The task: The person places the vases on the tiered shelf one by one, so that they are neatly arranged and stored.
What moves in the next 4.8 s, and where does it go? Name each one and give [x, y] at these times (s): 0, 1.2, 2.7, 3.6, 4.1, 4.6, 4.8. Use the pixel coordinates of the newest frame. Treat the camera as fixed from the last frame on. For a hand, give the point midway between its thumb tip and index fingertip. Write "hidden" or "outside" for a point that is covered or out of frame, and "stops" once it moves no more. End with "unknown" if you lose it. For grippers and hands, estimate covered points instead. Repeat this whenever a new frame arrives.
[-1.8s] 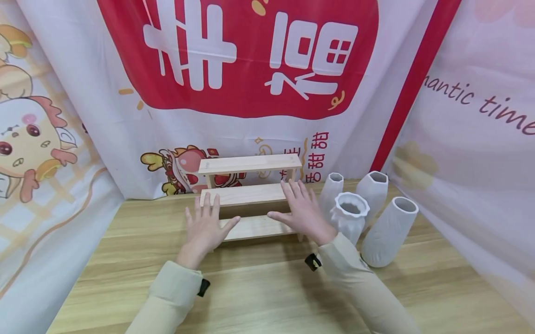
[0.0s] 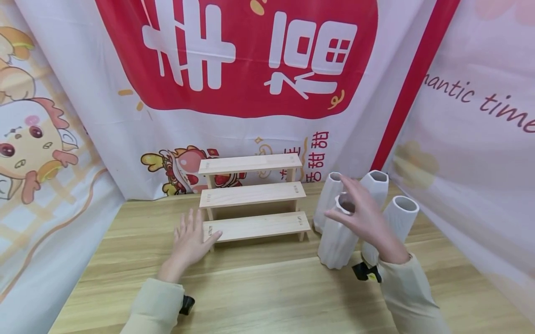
white ribbed vase with scalloped rim: [340, 234] [342, 233] [339, 225] [308, 213] [280, 213] [255, 211] [247, 212]
right hand: [327, 193] [343, 203] [342, 194] [305, 181] [276, 180] [250, 179] [241, 180]

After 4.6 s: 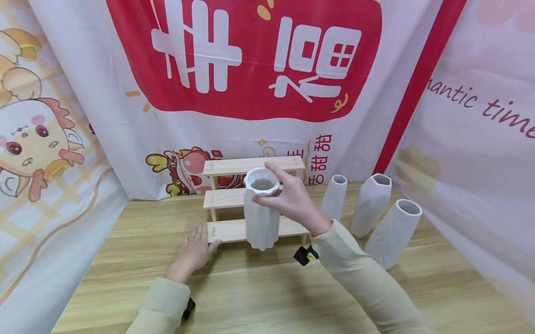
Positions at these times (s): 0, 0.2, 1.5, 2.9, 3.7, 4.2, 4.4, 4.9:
white ribbed vase with scalloped rim: [262, 211] [255, 211] [235, 207] stops
right hand: [255, 180] [247, 181] [225, 177] [223, 174] [227, 174] [241, 176] [248, 175] [268, 172]

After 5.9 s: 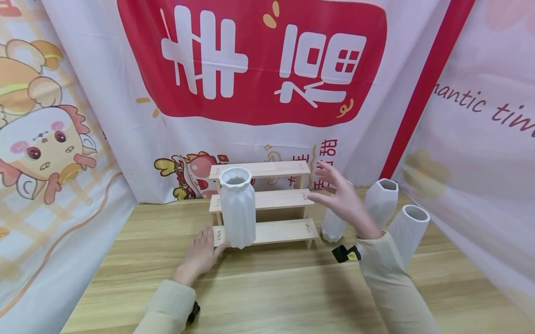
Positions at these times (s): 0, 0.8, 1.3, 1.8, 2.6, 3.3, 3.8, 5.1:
white tapered vase with wide round mouth: [405, 238] [405, 238] [405, 238] [405, 238] [405, 238] [402, 242] [401, 241] [370, 229]
right hand: [308, 178] [344, 182] [371, 185] [392, 188] [410, 205] [405, 215] [405, 215] [370, 201]

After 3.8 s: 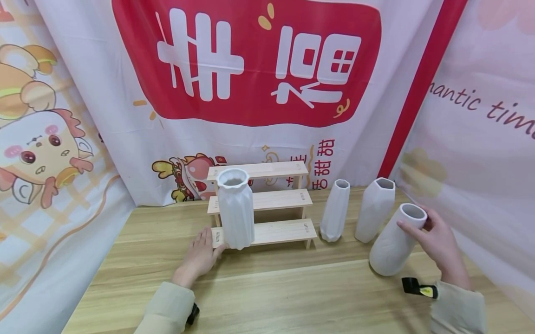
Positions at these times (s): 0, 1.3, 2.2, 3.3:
white tapered vase with wide round mouth: [397, 239] [365, 227] [318, 210] [290, 207]
right hand: [403, 214] [368, 200] [316, 181] [284, 179]

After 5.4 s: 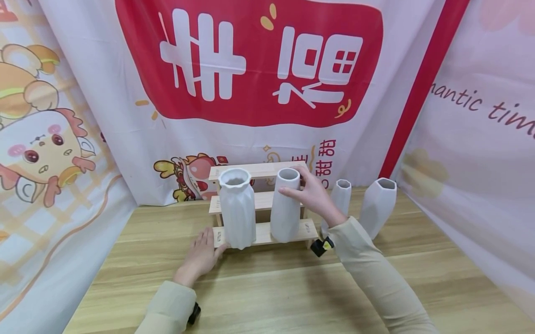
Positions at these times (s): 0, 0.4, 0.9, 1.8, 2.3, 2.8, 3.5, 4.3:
small slender white vase: [339, 199] [339, 199] [339, 199] [339, 199] [339, 199] [339, 213] [340, 212] [343, 202]
right hand: [278, 178] [280, 178] [295, 174] [337, 170] [337, 182] [334, 187] [334, 187] [334, 177]

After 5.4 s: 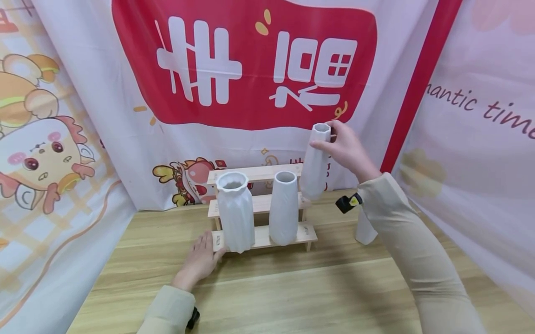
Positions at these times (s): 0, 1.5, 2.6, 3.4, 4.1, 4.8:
small slender white vase: [315, 162] [259, 159] [238, 161] [232, 159] stops
right hand: [311, 135] [250, 132] [229, 148] [223, 149] [223, 149] [227, 142]

